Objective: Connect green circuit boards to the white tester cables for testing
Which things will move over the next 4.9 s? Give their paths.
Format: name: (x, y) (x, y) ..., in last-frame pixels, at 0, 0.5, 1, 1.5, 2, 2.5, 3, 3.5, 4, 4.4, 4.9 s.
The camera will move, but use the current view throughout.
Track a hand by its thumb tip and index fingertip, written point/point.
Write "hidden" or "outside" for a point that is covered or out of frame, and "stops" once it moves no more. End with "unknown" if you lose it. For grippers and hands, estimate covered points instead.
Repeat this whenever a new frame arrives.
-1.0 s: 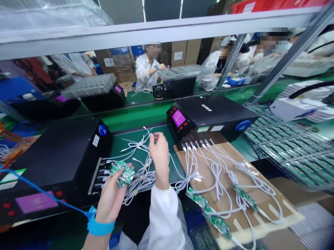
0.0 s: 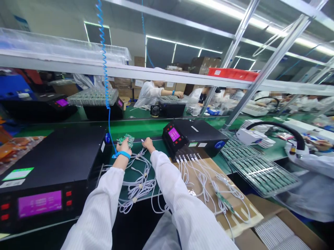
bunch of green circuit boards: (126, 141) (120, 139) (119, 138) (121, 137) (120, 136) (122, 138) (125, 138) (127, 140) (128, 141) stops
left hand: (125, 137)/(124, 138) (118, 134)/(116, 135) (119, 134)/(116, 134) (125, 134)/(120, 134) (125, 133)/(121, 134) (126, 134)/(121, 133) (129, 135)/(127, 136) (132, 137)/(131, 138) (132, 138)/(132, 138) stops

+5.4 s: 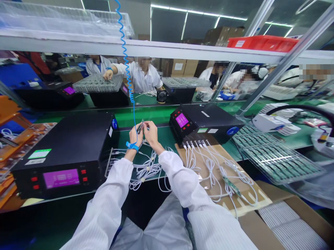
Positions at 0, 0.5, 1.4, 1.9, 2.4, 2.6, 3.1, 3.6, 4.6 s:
bunch of green circuit boards: (138, 130) (138, 131) (126, 148) (124, 148) (126, 146) (126, 140) (123, 133) stops
narrow green circuit board: (142, 126) (142, 127) (136, 129) (137, 129) (137, 129) (137, 130) (131, 127) (128, 126) (128, 126)
white tester cable: (146, 127) (146, 127) (151, 133) (151, 133) (151, 133) (150, 133) (146, 132) stops
left hand: (143, 126)/(143, 123) (143, 128)/(143, 125) (125, 142)/(123, 143) (126, 144)/(126, 141) (129, 142)/(126, 139) (130, 136)/(126, 136) (129, 127)/(122, 128) (127, 125)/(120, 125) (127, 125)/(120, 126)
right hand: (144, 124)/(142, 125) (144, 124)/(141, 125) (137, 130)/(136, 129) (138, 136)/(136, 137) (134, 141)/(135, 141) (137, 134)/(138, 134) (141, 130)/(142, 129) stops

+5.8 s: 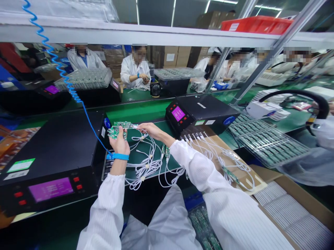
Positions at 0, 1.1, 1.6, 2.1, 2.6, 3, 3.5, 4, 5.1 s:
bunch of green circuit boards: (116, 133) (115, 133) (116, 133) (116, 134) (117, 133) (117, 133) (118, 133) (120, 132) (123, 134)
narrow green circuit board: (123, 125) (123, 125) (123, 126) (123, 126) (127, 126) (129, 127) stops
left hand: (121, 124)/(116, 126) (121, 125)/(115, 127) (121, 126)/(115, 127) (122, 126)/(115, 127) (124, 126)/(116, 127) (125, 127)/(118, 128) (122, 127)/(119, 128) (127, 128)/(123, 128) (128, 131)/(128, 127)

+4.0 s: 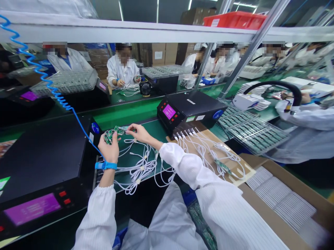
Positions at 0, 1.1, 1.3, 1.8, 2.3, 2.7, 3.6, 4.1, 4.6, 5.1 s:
bunch of green circuit boards: (110, 137) (113, 139) (114, 139) (115, 140) (116, 140) (117, 138) (116, 139) (113, 141) (119, 151) (128, 158)
white tester cable: (131, 132) (128, 133) (139, 130) (140, 130) (140, 130) (139, 130) (140, 131) (135, 135) (135, 134) (139, 129)
left hand: (116, 131)/(113, 132) (118, 134)/(118, 130) (118, 135)/(119, 132) (119, 135)/(119, 132) (119, 134)/(120, 131) (120, 134)/(120, 131) (119, 134)/(120, 132) (116, 134)/(115, 135) (123, 143)/(117, 142) (131, 146)/(131, 145)
right hand: (125, 132)/(127, 132) (121, 133)/(123, 132) (120, 134)/(119, 134) (119, 136)/(119, 136) (120, 134)/(119, 135) (121, 133)/(119, 132) (120, 132)/(119, 134) (128, 137)/(129, 140) (127, 134)/(126, 137) (143, 138)/(141, 136)

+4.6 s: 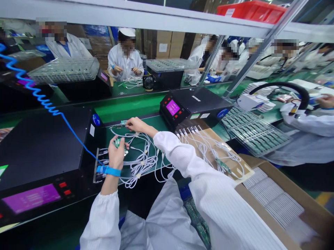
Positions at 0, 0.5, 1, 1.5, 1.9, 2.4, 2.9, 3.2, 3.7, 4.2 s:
bunch of green circuit boards: (120, 145) (129, 152) (137, 144) (138, 145) (134, 147) (125, 148) (115, 154) (111, 149) (112, 153) (110, 154)
white tester cable: hidden (139, 133) (141, 134) (141, 136) (139, 137) (135, 138) (129, 142) (130, 140) (130, 144) (132, 143)
left hand: (124, 137)/(118, 135) (132, 140)/(133, 139) (139, 134)/(140, 134) (139, 135)/(141, 134) (136, 136)/(138, 136) (123, 138)/(126, 138) (113, 148)/(114, 142) (109, 143)/(109, 137) (111, 141)/(112, 136) (109, 140)/(109, 136)
right hand: (128, 128)/(128, 131) (145, 133)/(142, 130) (146, 137)/(144, 134) (141, 138)/(142, 137) (141, 141)/(140, 140) (138, 142)/(135, 138) (132, 144)/(130, 143) (132, 141)/(129, 141) (129, 143)/(126, 142) (131, 143)/(126, 143)

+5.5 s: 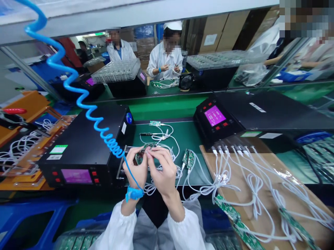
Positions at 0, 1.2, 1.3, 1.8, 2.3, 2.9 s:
bunch of green circuit boards: (138, 158) (149, 155) (149, 154) (153, 153) (153, 156) (137, 172)
narrow green circuit board: (144, 151) (154, 148) (154, 148) (158, 147) (162, 144) (156, 141)
white tester cable: (156, 148) (168, 147) (169, 147) (171, 148) (172, 139) (169, 139)
left hand: (147, 149)/(146, 149) (153, 151)/(154, 148) (154, 151)/(154, 147) (157, 152)/(157, 148) (160, 148)/(161, 143) (144, 155)/(146, 155)
right hand: (150, 156)/(146, 153) (156, 156)/(154, 153) (157, 157)/(155, 153) (160, 156)/(157, 153) (162, 150)/(158, 149) (161, 146)/(158, 142)

